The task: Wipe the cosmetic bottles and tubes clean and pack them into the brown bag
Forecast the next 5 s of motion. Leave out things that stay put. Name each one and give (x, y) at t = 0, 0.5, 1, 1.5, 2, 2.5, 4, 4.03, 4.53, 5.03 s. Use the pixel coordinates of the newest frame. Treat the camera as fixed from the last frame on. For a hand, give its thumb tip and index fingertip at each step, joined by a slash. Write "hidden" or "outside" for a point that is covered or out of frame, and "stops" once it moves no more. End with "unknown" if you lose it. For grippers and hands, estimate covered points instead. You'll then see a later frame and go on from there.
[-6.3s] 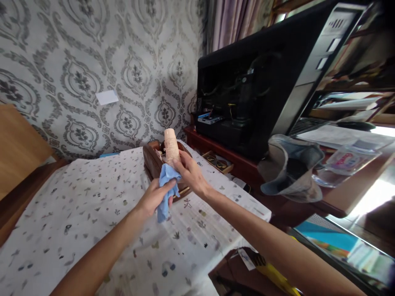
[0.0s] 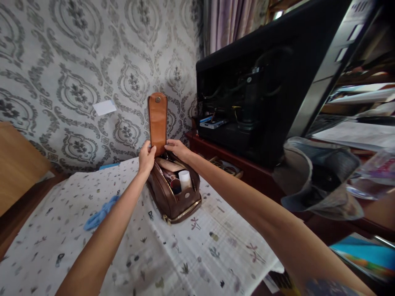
brown leather cosmetic bag: (174, 186) (176, 186) (175, 186) (175, 187) (177, 188) (175, 186) (168, 186) (168, 186) (166, 184) (166, 183)
left hand: (157, 147)/(154, 148) (159, 152)/(161, 149) (162, 158)/(168, 151) (164, 165)/(171, 155) (166, 174)/(171, 162) (164, 174)/(168, 161) (163, 173)/(160, 161) (163, 173)/(160, 162) (159, 173)/(161, 164) (142, 160)/(142, 158)

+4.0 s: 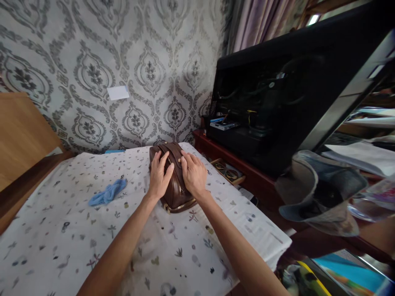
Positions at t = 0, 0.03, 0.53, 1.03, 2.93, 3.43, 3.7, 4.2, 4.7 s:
left hand: (171, 164)/(169, 153) (171, 164)/(169, 153) (168, 163)/(169, 155) (151, 149)/(151, 148) unknown
right hand: (182, 158)/(180, 152) (181, 159)/(180, 152) (171, 177)/(180, 159) (170, 178)/(179, 160) stops

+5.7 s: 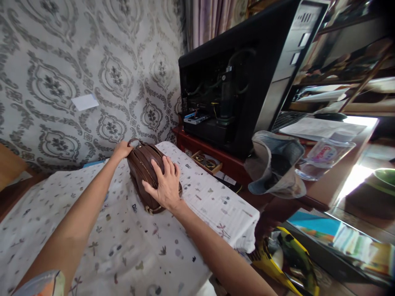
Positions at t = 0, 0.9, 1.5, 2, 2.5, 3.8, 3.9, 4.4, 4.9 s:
left hand: (134, 147)/(132, 148) (143, 144)/(141, 144) (146, 141)/(144, 142) (147, 141)/(145, 144) (136, 145)/(132, 146) (148, 140)/(144, 142) (148, 140)/(144, 142) (148, 142)/(145, 144) (136, 146)/(130, 149)
right hand: (143, 181)/(152, 161) (144, 182)/(152, 161) (142, 183)/(152, 162) (141, 183)/(152, 161) (141, 184)/(152, 160) (146, 178)/(157, 159) stops

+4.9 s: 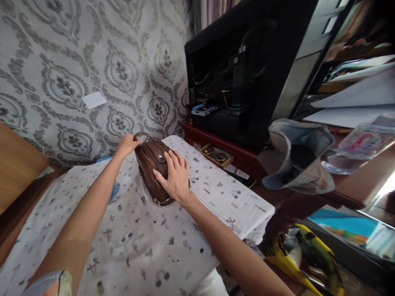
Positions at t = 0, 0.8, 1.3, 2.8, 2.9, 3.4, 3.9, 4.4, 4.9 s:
left hand: (143, 141)/(137, 144) (150, 140)/(147, 142) (156, 135)/(153, 139) (156, 141)/(153, 141) (157, 139)/(153, 141) (161, 138)/(157, 143) (157, 143)/(152, 146) (147, 149)/(140, 155) (156, 150)/(152, 150)
right hand: (154, 169)/(163, 153) (156, 169)/(162, 156) (156, 169)/(161, 156) (160, 167)/(165, 155) (160, 167)/(165, 156) (161, 166)/(163, 157) (168, 164)/(167, 154) (171, 170)/(174, 157) (172, 170)/(171, 159)

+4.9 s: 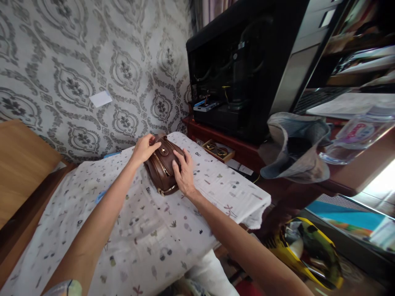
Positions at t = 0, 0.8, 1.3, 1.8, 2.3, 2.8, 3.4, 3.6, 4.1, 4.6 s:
left hand: (160, 144)/(156, 144) (164, 136)/(162, 141) (166, 138)/(163, 144) (172, 144)/(168, 144) (174, 155)/(172, 144) (172, 167)/(172, 143) (169, 167)/(173, 144) (169, 166)/(173, 144) (169, 166)/(173, 144) (163, 149)/(162, 144)
right hand: (174, 161)/(173, 152) (173, 163)/(172, 151) (174, 161)/(176, 148) (172, 160)/(182, 148) (176, 164)/(178, 146) (173, 165)/(179, 147) (176, 167)/(177, 149) (175, 169)/(178, 149) (175, 168)/(183, 151) (174, 175)/(168, 172)

